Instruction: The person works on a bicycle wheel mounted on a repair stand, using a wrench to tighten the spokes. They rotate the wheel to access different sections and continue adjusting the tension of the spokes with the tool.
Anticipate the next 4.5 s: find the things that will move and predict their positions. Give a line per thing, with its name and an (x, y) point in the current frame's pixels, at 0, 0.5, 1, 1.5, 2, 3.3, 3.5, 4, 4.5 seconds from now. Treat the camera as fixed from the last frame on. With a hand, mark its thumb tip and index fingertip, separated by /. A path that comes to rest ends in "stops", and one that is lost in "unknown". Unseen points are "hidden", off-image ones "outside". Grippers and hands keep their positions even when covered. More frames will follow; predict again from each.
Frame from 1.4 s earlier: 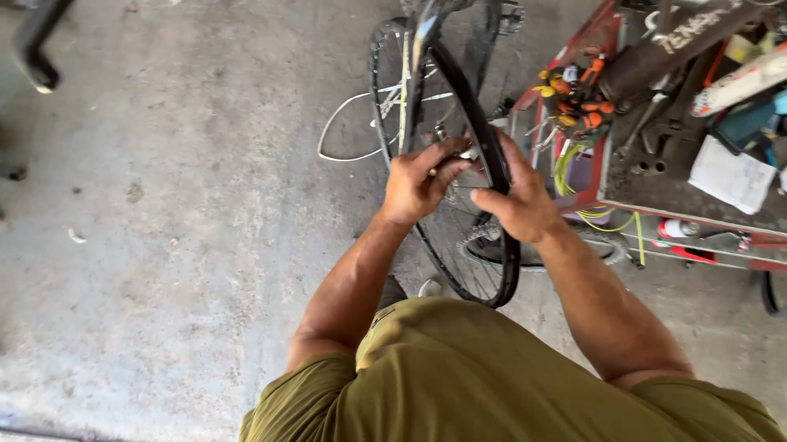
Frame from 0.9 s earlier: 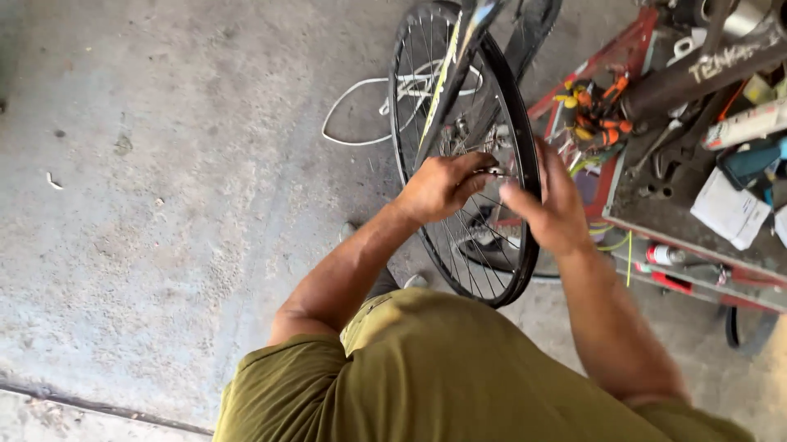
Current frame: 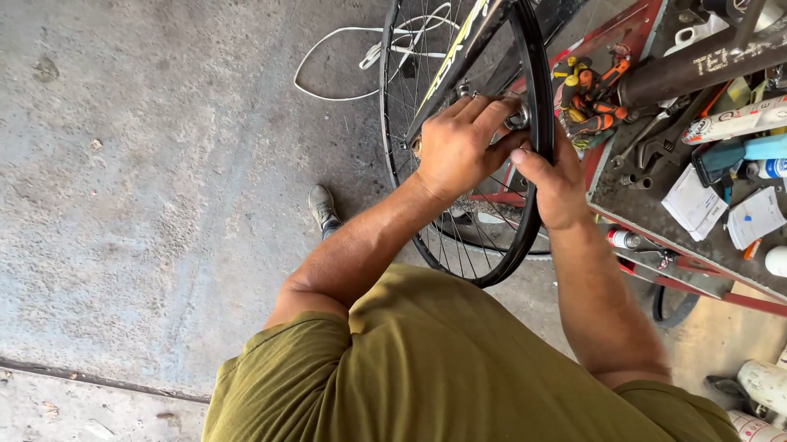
small silver spoke wrench: (515, 120) (503, 123) (516, 138) (491, 134) (505, 110) (506, 146) (495, 189) (497, 172) (509, 122)
left hand: (529, 132)/(516, 105) (515, 135)/(528, 118) (519, 140)/(529, 125) (500, 155)/(493, 134) (521, 126)/(506, 92) (498, 147)/(512, 139) (501, 191)/(504, 183) (508, 197)/(500, 178) (532, 135)/(509, 103)
right hand: (511, 151)/(514, 130) (497, 166)/(520, 97) (511, 179)/(525, 151) (509, 157)/(513, 102) (517, 162)/(518, 117) (501, 186)/(527, 137) (487, 164)/(518, 111) (505, 164)/(512, 118) (523, 162)/(520, 134)

